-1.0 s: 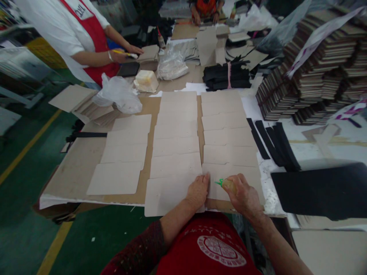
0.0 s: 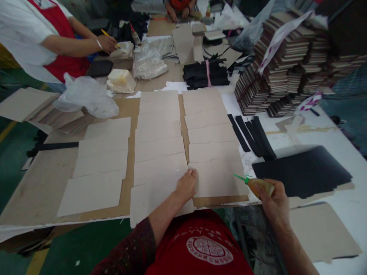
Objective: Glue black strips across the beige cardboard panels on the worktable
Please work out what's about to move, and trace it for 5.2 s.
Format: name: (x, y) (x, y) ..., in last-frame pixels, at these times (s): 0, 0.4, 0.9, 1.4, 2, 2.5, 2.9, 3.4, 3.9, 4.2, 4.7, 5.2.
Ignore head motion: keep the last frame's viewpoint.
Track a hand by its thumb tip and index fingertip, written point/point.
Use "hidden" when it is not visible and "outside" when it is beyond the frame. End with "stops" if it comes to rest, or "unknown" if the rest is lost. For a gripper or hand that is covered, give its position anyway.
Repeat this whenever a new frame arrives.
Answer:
glue bottle with green nozzle: (238, 183) (253, 186) (256, 186) (256, 179) (246, 159) (247, 157) (245, 156) (220, 158) (208, 156) (208, 157) (210, 154) (222, 143)
left hand: (191, 189)/(196, 173) (191, 189)/(195, 172) (191, 189)/(196, 172) (192, 191)/(196, 172) (187, 168)/(191, 166) (188, 167)/(190, 166) (189, 167)/(191, 166) (190, 168)/(192, 165) (187, 165)/(190, 164) (186, 164)/(189, 163) (187, 165)/(189, 164) (189, 152)/(192, 151)

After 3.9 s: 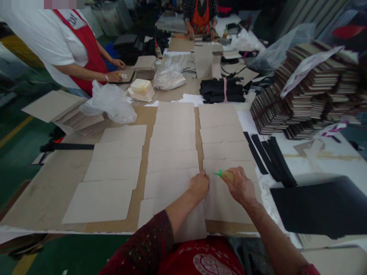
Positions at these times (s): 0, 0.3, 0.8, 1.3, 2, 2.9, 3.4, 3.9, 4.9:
glue bottle with green nozzle: (229, 176) (228, 178) (231, 175) (244, 164) (258, 151) (261, 150) (233, 152) (230, 151) (254, 137)
left hand: (203, 183)/(205, 181) (202, 182)/(205, 180) (203, 183)/(205, 181) (206, 169)/(208, 168) (204, 164)/(207, 162) (205, 162)/(207, 160) (206, 163)/(207, 162) (207, 162)/(207, 162) (205, 154)/(208, 152)

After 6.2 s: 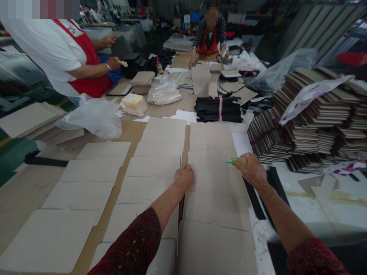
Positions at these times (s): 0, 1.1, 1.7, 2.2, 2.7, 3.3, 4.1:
glue bottle with green nozzle: (241, 162) (208, 162) (209, 162) (239, 145) (237, 141) (236, 139) (219, 139)
left hand: (188, 177)/(191, 175) (190, 177)/(192, 175) (190, 176)/(191, 175) (189, 170)/(191, 167) (189, 157)/(191, 156) stops
right hand: (236, 161)/(242, 159) (205, 163)/(208, 159) (205, 162)/(209, 159) (236, 144)/(243, 142) (233, 141)/(237, 139) (233, 140)/(236, 138) (216, 138)/(220, 136)

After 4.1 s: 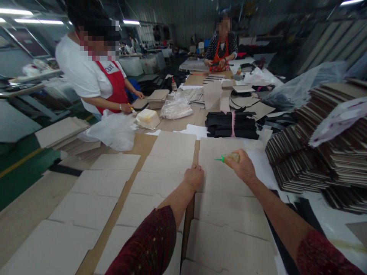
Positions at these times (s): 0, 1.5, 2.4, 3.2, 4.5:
glue bottle with green nozzle: (232, 159) (231, 150) (244, 142) (244, 140) (217, 140)
right hand: (229, 158)/(234, 155) (228, 149)/(233, 146) (241, 142)/(245, 141) (239, 140)/(244, 138) (214, 141)/(217, 138)

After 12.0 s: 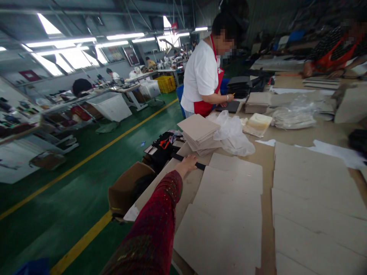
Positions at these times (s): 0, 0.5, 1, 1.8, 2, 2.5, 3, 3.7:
bunch of black strips: (189, 162) (179, 171) (171, 259) outside (189, 272) (179, 266) (179, 259) (178, 257)
left hand: (197, 168)/(197, 163) (190, 168)/(189, 165) (188, 235)/(190, 227) outside/(208, 274) outside/(196, 270) outside/(185, 268) (190, 268)/outside (190, 243)/(191, 263)

